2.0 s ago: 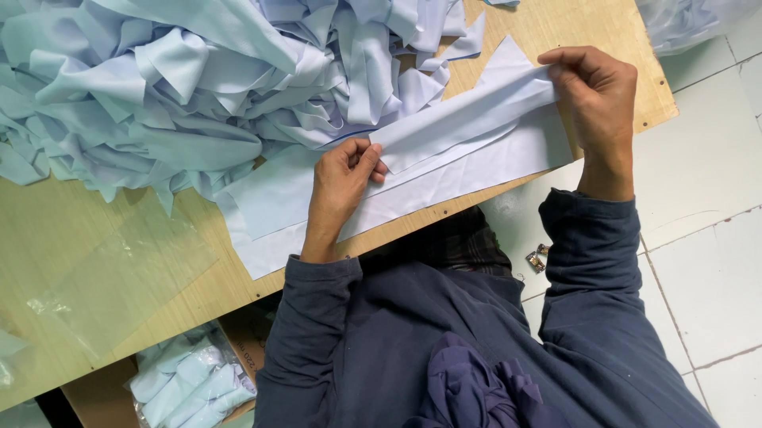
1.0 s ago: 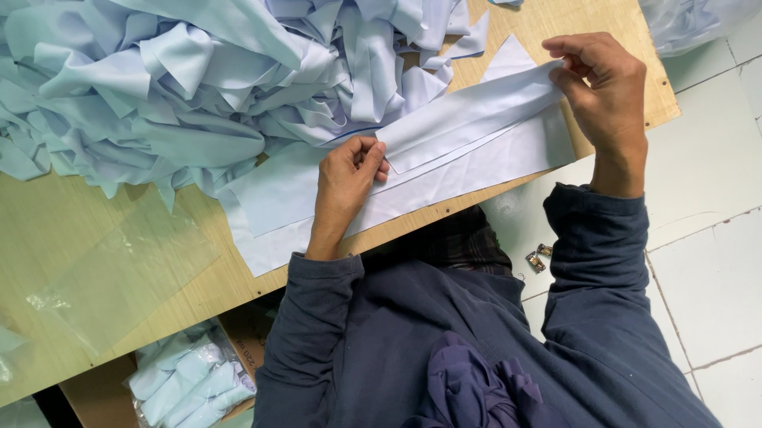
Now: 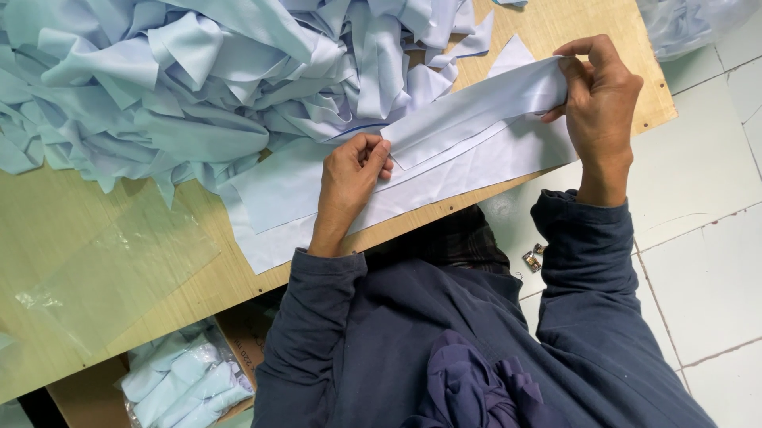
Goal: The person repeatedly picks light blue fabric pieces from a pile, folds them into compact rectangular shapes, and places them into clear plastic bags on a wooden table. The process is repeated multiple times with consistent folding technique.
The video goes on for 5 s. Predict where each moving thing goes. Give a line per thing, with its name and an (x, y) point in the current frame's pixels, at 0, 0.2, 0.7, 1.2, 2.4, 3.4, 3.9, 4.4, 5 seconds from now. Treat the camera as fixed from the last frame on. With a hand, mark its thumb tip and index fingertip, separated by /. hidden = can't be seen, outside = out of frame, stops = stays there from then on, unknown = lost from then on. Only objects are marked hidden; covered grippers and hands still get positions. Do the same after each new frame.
light blue layered fabric bundle: (443, 143) (443, 141) (435, 144) (430, 150) (333, 211) (341, 203) (326, 218) (297, 230) (272, 229)
left hand: (387, 143)/(390, 151) (388, 143)/(391, 150) (384, 133)/(379, 130) (351, 162)/(352, 149) (300, 211)/(296, 198) (275, 222)/(265, 219) (250, 239)/(233, 225) (222, 206)/(212, 186) (371, 284)/(334, 255)
right hand: (568, 55)/(559, 61) (570, 57)/(556, 56) (552, 54)/(556, 43) (551, 89)/(560, 88) (332, 186)/(320, 166) (405, 180)/(415, 173) (406, 177)/(394, 158) (399, 228)/(363, 232) (372, 239)/(360, 240)

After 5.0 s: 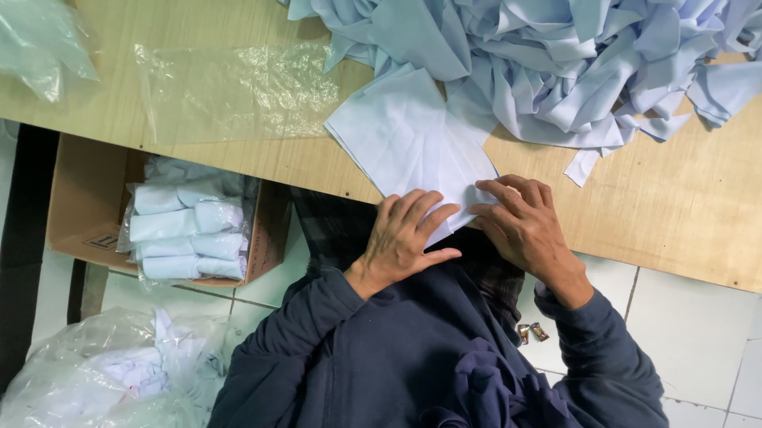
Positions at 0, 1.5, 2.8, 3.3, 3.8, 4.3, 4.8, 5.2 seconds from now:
light blue layered fabric bundle: (411, 149) (403, 155) (400, 152) (400, 151) (408, 169) (407, 165) (402, 170) (404, 174)
left hand: (463, 250)/(459, 205) (420, 223)/(419, 205) (416, 205)/(410, 181) (406, 190)/(408, 177) (399, 165)/(397, 154) (386, 159)/(384, 141) (422, 220)/(426, 190) (418, 211)/(423, 196)
right hand: (479, 216)/(472, 209) (438, 218)/(431, 193) (422, 163)/(424, 146) (433, 195)/(426, 170) (430, 167)/(429, 153) (427, 155)/(428, 141) (429, 187)/(442, 174) (452, 186)/(446, 178)

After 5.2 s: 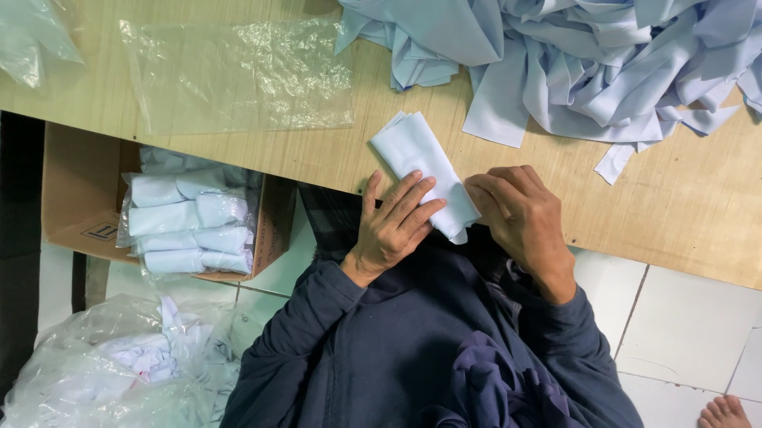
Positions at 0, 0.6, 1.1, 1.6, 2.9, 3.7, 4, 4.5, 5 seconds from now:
light blue layered fabric bundle: (424, 174) (421, 175) (417, 163) (415, 158) (417, 148) (417, 143) (416, 147) (419, 153) (405, 128)
clear plastic bag: (238, 76) (238, 76) (238, 76) (238, 76) (238, 76) (238, 76) (238, 76) (248, 81) (270, 108)
left hand: (438, 213)/(445, 198) (422, 217)/(430, 203) (415, 209)/(409, 191) (411, 190)/(410, 185) (401, 167)/(399, 150) (418, 167)/(398, 133) (383, 142)/(375, 120) (345, 114)/(338, 109) (371, 136)/(368, 124)
right hand: (477, 188)/(470, 179) (448, 216)/(437, 204) (436, 192)/(437, 187) (438, 178)/(437, 172) (428, 158)/(447, 163) (425, 147)/(442, 113) (420, 156)/(437, 135) (428, 158)/(444, 144) (411, 133)/(429, 117)

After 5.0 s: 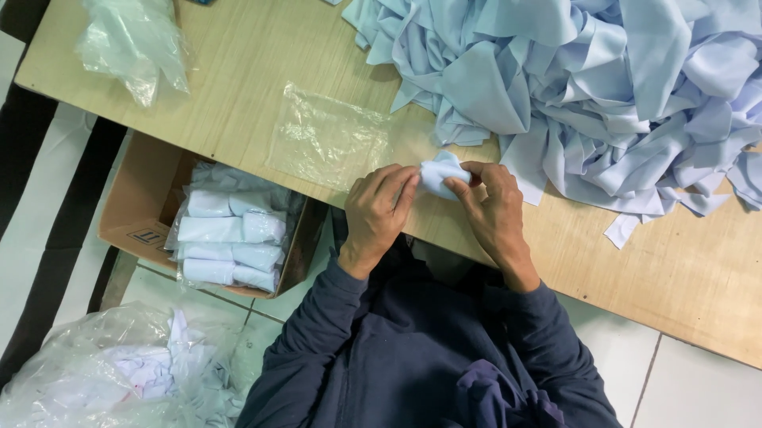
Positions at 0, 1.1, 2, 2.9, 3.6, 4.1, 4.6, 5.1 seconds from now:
light blue layered fabric bundle: (443, 176) (420, 154) (362, 141) (371, 146) (372, 117) (364, 118) (338, 93) (336, 96)
clear plastic bag: (339, 145) (344, 166) (326, 169) (338, 152) (367, 130) (367, 126) (353, 120) (373, 121)
left hand: (417, 177)/(416, 168) (420, 170)/(410, 135) (417, 169)/(397, 125) (389, 167)/(382, 130) (423, 164)/(420, 113) (372, 129)/(355, 92) (367, 134)/(368, 93) (388, 138)/(363, 91)
right hand: (448, 180)/(463, 170) (426, 153)/(439, 142) (406, 116)/(389, 115) (412, 153)/(409, 146) (428, 144)/(417, 126) (416, 158)/(415, 128) (388, 148)/(372, 110) (426, 124)/(423, 93)

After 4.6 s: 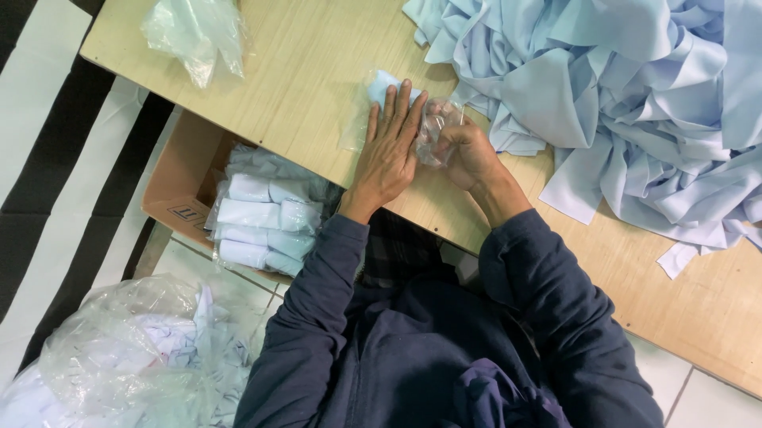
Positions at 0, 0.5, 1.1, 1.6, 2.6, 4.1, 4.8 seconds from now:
light blue layered fabric bundle: (392, 92) (389, 93) (391, 95) (335, 84) (320, 95) stops
clear plastic bag: (402, 119) (423, 122) (438, 129) (380, 113) (356, 116) stops
heap of light blue fabric scraps: (629, 107) (629, 107) (629, 107) (629, 107) outside outside (668, 1)
left hand: (418, 136)/(426, 94) (439, 142)/(421, 92) (444, 153)/(423, 93) (392, 138)/(365, 85) (581, 83)/(597, 20) (451, 9)/outside (523, 51)/(529, 28)
right hand: (439, 153)/(427, 112) (485, 132)/(484, 100) (527, 123)/(525, 102) (548, 129)/(536, 118) outside outside outside

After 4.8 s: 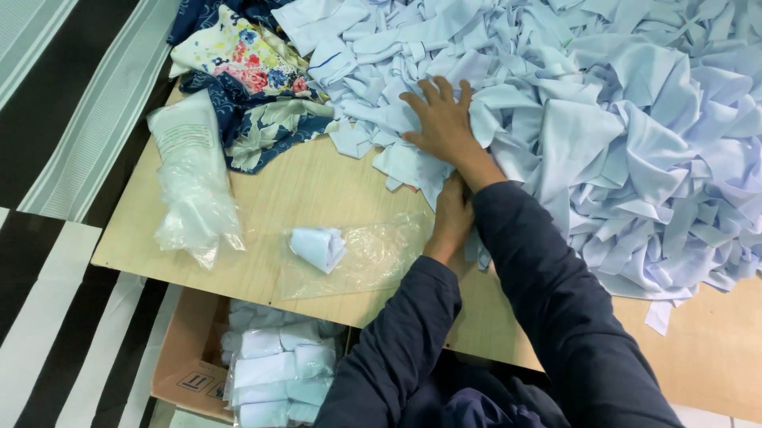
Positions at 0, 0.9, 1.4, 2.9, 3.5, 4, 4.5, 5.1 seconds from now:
heap of light blue fabric scraps: (566, 131) (563, 135) (569, 140) (559, 145) stops
small light blue fabric piece: hidden hidden hidden (404, 163) (401, 151) (462, 145) (577, 289) (618, 345)
left hand: (475, 183)/(473, 163) (476, 183)/(476, 159) (477, 182)/(475, 159) (480, 197)/(474, 179) (475, 198)/(473, 183) (475, 189)/(473, 181) (478, 187)/(468, 184) (528, 270)/(520, 235)
right hand: (406, 137)/(404, 96) (516, 48)/(524, 63) (540, 83)/(549, 55) (432, 131)/(412, 131) (415, 122)/(417, 133) (492, 110)/(491, 137) (606, 250)/(599, 268) (666, 348)/(659, 347)

